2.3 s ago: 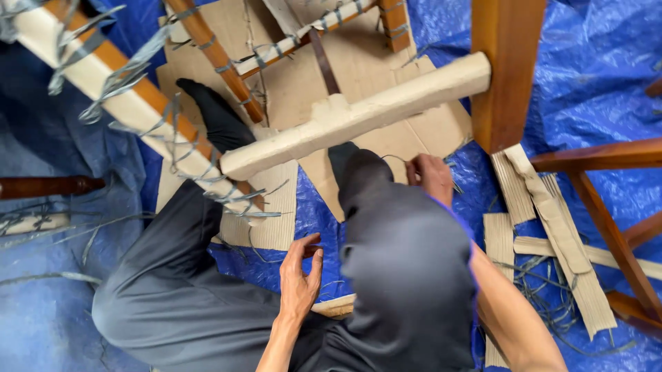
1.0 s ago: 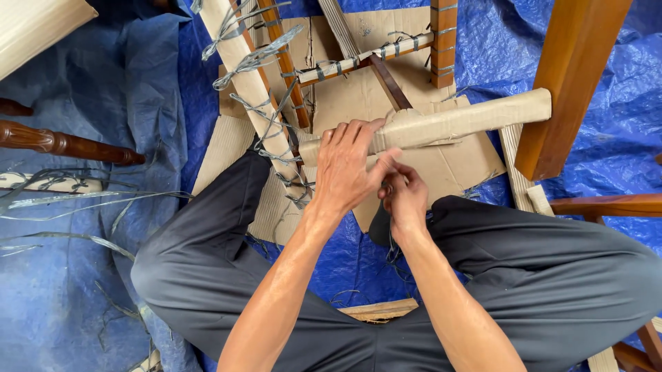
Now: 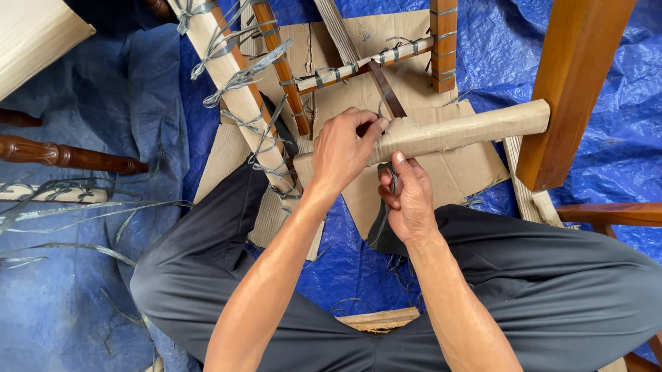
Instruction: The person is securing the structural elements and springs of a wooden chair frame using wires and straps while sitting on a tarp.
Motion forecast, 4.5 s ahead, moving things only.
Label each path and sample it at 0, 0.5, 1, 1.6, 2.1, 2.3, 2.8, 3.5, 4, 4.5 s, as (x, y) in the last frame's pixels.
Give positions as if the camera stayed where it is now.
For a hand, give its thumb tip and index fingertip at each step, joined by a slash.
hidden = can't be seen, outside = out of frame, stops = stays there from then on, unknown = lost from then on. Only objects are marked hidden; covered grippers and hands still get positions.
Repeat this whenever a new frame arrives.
grey plastic tie strap: (387, 155) (395, 161) (393, 155) (403, 151) (385, 139) (384, 142) (387, 152) (384, 152) (382, 144) (383, 146)
left hand: (385, 123)/(378, 127) (380, 143)/(379, 135) (383, 161)/(383, 153) (390, 154)/(386, 145) (388, 134)/(375, 138) (386, 133)/(373, 137) (386, 161)/(386, 153) (368, 160)/(373, 147) (377, 112)/(376, 107) (386, 186)/(392, 177)
right hand: (399, 152)/(389, 155) (394, 190)/(387, 192) (399, 124)/(403, 132) (379, 91)/(395, 91) (381, 165)/(385, 145) (384, 165)/(374, 165) (398, 188)/(400, 182) (388, 177)/(389, 172) (389, 188)/(387, 187) (391, 161)/(390, 150)

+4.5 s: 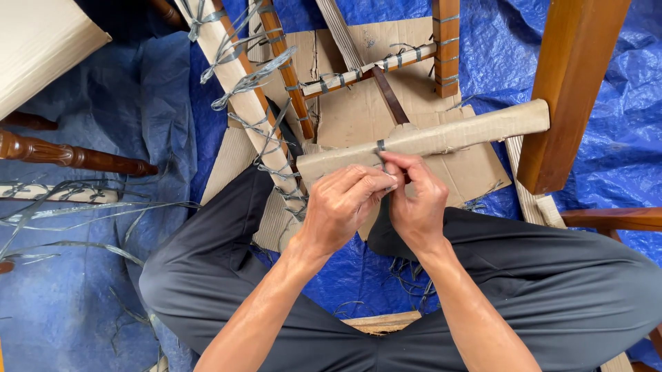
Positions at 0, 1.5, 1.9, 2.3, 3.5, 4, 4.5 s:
grey plastic tie strap: (381, 151) (382, 147) (389, 156) (380, 159) (384, 164) (385, 170) (392, 174)
left hand: (384, 189)/(389, 180) (373, 99)/(371, 110) (389, 170)/(393, 154) (385, 169)/(390, 159) (371, 156)/(383, 144) (377, 166)/(377, 152) (379, 158)/(393, 149)
right hand: (389, 165)/(388, 154) (391, 190)/(399, 193) (402, 166)/(408, 168) (386, 173)/(389, 159) (383, 169)/(380, 164) (390, 170)/(390, 155) (389, 162)/(396, 163)

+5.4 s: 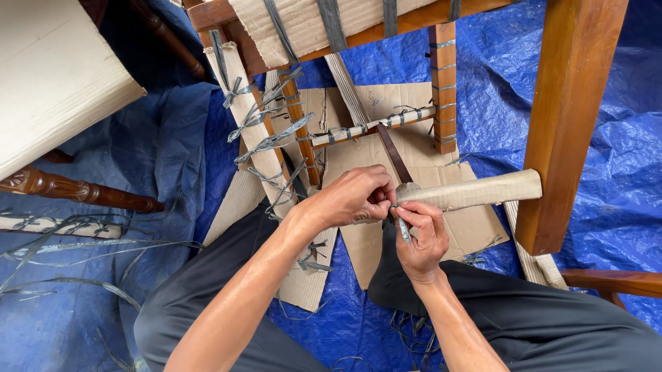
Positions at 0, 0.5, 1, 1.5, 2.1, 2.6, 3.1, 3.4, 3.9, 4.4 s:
grey plastic tie strap: (399, 216) (397, 217) (384, 219) stops
frayed grey plastic tie strap: hidden hidden hidden hidden (426, 326) (374, 317) (337, 301) (336, 285) (365, 234) (343, 184)
left hand: (382, 208)/(386, 201) (385, 198)/(386, 190) (371, 260)/(374, 255) (359, 302)/(358, 295) (357, 309)/(356, 307) (362, 301)/(370, 314) (341, 315)/(350, 325) (347, 324)/(350, 336) (327, 330)/(324, 313) (349, 188)/(336, 191)
right hand: (393, 209)/(401, 209) (392, 222)/(401, 220) (416, 246)/(411, 248) (419, 253)/(414, 253) (402, 315)/(424, 310) (359, 336)/(354, 337) (356, 321)/(342, 310) (350, 294)/(342, 289) (369, 221)/(369, 219) (351, 205)/(347, 197)

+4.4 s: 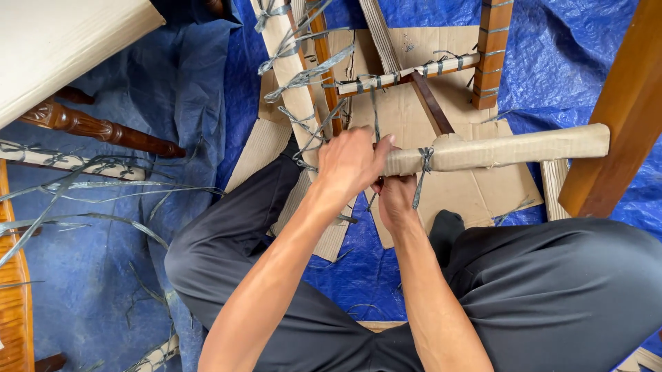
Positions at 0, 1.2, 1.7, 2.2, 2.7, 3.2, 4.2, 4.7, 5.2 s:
frayed grey plastic tie strap: (376, 134) (376, 152) (383, 135) (374, 136) (373, 148) (378, 146) (387, 154) (385, 152) (382, 158)
left hand: (387, 136)/(371, 140) (375, 173)/(374, 162) (388, 141)/(370, 142) (383, 138)/(366, 139) (380, 150)/(367, 143) (383, 147)/(370, 143) (379, 172)/(393, 158) (376, 173)/(387, 162) (371, 167)/(376, 156)
right hand: (382, 158)/(377, 149) (377, 107)/(385, 117) (419, 194)/(410, 193) (382, 144)/(393, 122) (378, 166)/(375, 157) (383, 162)/(380, 152) (390, 184)/(387, 185) (416, 132)/(407, 133) (383, 156)/(379, 151)

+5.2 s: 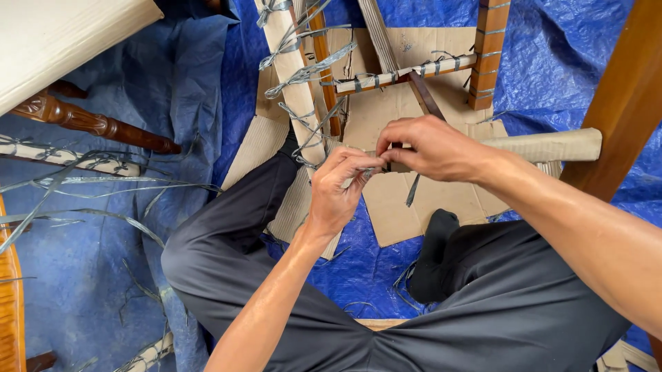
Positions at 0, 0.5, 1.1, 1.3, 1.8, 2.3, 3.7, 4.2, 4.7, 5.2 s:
frayed grey plastic tie strap: (385, 162) (380, 152) (382, 147) (387, 150) (387, 166) (387, 151) (378, 141) (380, 144) (380, 149) (387, 152)
left hand: (375, 171)/(380, 161) (374, 148)/(372, 137) (376, 165)/(372, 158) (378, 166)/(371, 143) (377, 157)/(378, 146) (381, 167)/(372, 170) (381, 148)/(373, 149) (385, 139)/(371, 132) (377, 162)/(374, 148) (380, 158)/(377, 152)
right hand: (387, 160)/(382, 155) (389, 159)/(380, 157) (380, 154)/(388, 160) (386, 157)/(387, 160) (397, 160)/(394, 154) (393, 141)/(398, 134) (382, 142)/(381, 140) (382, 145)/(383, 148) stops

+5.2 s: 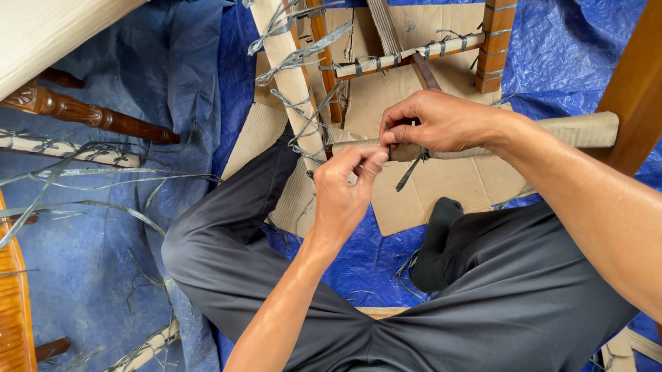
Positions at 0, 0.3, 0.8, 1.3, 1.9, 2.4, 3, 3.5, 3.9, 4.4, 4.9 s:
thin grey plastic strand: hidden hidden hidden hidden hidden hidden hidden (299, 224) (308, 222) (356, 273) (338, 264)
left hand: (381, 155)/(378, 149) (377, 144)/(373, 123) (389, 151)/(377, 124) (389, 148)/(368, 125) (380, 143)/(385, 134) (382, 146)/(382, 139) (379, 142)/(377, 135) (362, 240)/(362, 231) (326, 227)/(313, 220) (367, 257)/(368, 252) (354, 227)/(355, 218)
right hand: (388, 142)/(386, 145) (388, 145)/(388, 147) (393, 151)/(393, 148) (396, 148)/(389, 138) (400, 145)/(404, 137) (395, 150)/(402, 137) (405, 155)/(405, 141) (409, 162)/(416, 152) (415, 171)/(422, 165) (404, 206)/(401, 195) (383, 224)/(397, 225)

